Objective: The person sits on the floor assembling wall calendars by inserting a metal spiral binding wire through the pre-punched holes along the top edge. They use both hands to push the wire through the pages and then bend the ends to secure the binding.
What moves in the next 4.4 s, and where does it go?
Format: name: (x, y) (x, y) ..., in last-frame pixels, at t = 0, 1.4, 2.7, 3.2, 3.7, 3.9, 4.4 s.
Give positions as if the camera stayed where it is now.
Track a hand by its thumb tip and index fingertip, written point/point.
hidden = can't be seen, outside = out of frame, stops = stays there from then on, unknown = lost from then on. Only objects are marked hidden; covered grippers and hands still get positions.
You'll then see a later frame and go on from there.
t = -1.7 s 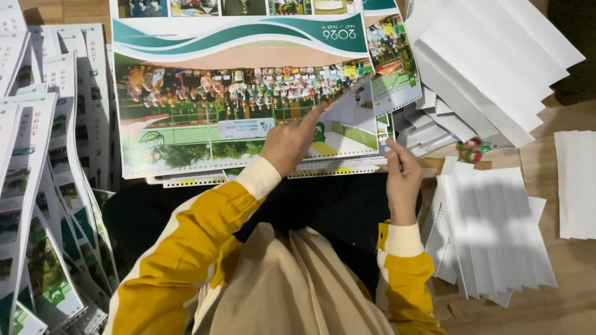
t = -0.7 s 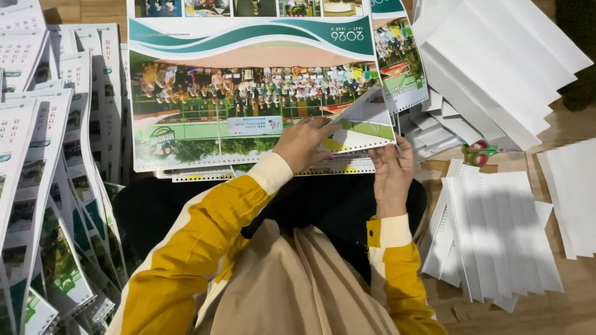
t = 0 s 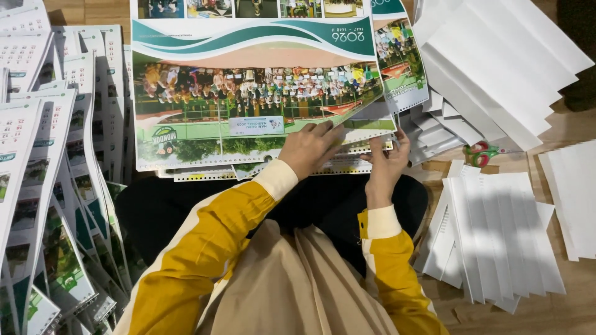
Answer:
left hand: (336, 149)/(340, 126) (337, 136)/(349, 127) (232, 96)/(239, 81) (319, 125)/(324, 118) (343, 147)/(355, 140) (332, 135)/(346, 121) (257, 108)/(228, 89)
right hand: (376, 138)/(395, 128) (394, 138)/(391, 132) (373, 149)/(393, 142) (387, 146)/(369, 133) (373, 139)/(362, 131) (374, 140)/(364, 121) (379, 153)/(387, 144)

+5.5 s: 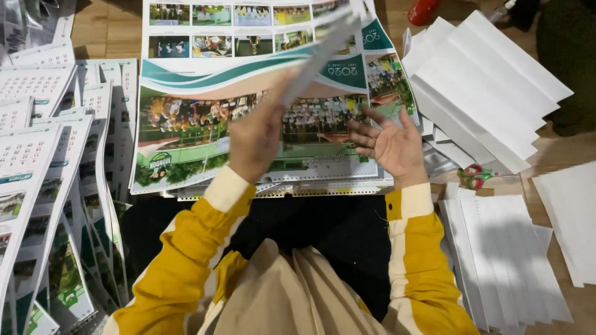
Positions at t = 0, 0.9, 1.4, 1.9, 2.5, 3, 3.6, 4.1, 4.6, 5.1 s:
set of punched 2026 calendar pages: (244, 95) (263, 129) (263, 120) (303, 50) (283, 94) (280, 124) (279, 137) (279, 138) (279, 135) (276, 102)
left hand: (278, 111)/(290, 92) (162, 212)/(146, 203) (166, 148)/(163, 138) unknown
right hand: (402, 111)/(360, 111) (367, 156)/(382, 147) (368, 126)/(366, 112) (436, 23)/(476, 6) (397, 103)/(419, 81) (381, 146)/(391, 126) (385, 198)/(389, 179) (382, 199)/(396, 175) (401, 166)/(399, 168) (370, 87)/(384, 95)

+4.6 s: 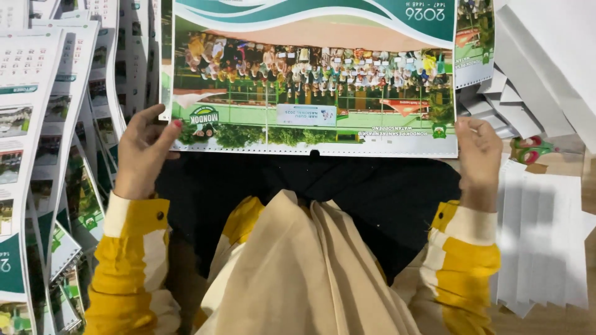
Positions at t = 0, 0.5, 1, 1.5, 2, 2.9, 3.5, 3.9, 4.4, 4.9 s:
set of punched 2026 calendar pages: (314, 63) (314, 17) outside outside (325, 31) (311, 75) stops
left hand: (178, 121)/(163, 103) outside/(177, 1) outside outside (173, 7)/outside (208, 84)/(174, 64) unknown
right hand: (459, 120)/(456, 122) (447, 3)/(462, 18) outside outside (480, 71)/(521, 36) (429, 117)/(454, 94) (166, 213)/(159, 198) (240, 228)/(225, 235) outside outside

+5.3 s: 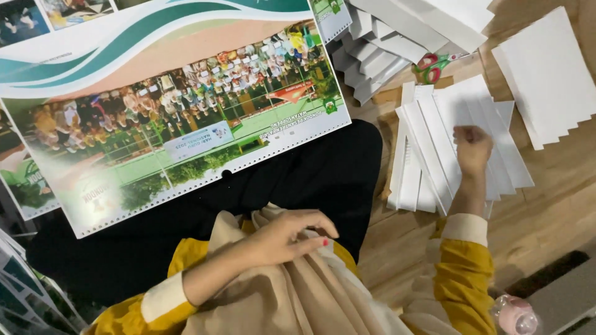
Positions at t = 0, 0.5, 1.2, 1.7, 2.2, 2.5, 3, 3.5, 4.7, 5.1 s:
metal spiral binding wire: hidden hidden (289, 178) (303, 175) (299, 155) (294, 153) stops
left hand: (327, 244)/(337, 240) (311, 234)/(316, 229) (273, 184)/(273, 172) (278, 185)/(276, 172) (270, 168)/(274, 170) (260, 164)/(265, 171) (263, 165)/(268, 172) (262, 164)/(265, 170) (259, 162)/(258, 170) (259, 159)/(256, 169)
right hand: (462, 129)/(457, 129) (452, 133)/(460, 134) (302, 177)/(300, 162) (343, 159)/(330, 153) (333, 139)/(329, 139) (324, 136)/(324, 143) (325, 134)/(326, 141) (326, 134)/(325, 141) (322, 133)/(320, 138) (324, 131)/(323, 130)

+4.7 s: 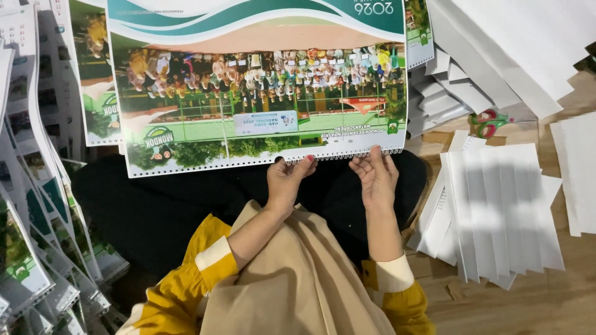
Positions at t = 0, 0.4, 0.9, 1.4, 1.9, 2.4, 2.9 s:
right hand: (376, 148)/(371, 153) (377, 147)/(376, 146) (358, 149)/(358, 149) (359, 153)/(360, 148) (357, 154)/(356, 155) (380, 151)/(368, 150) (385, 150)/(384, 150)

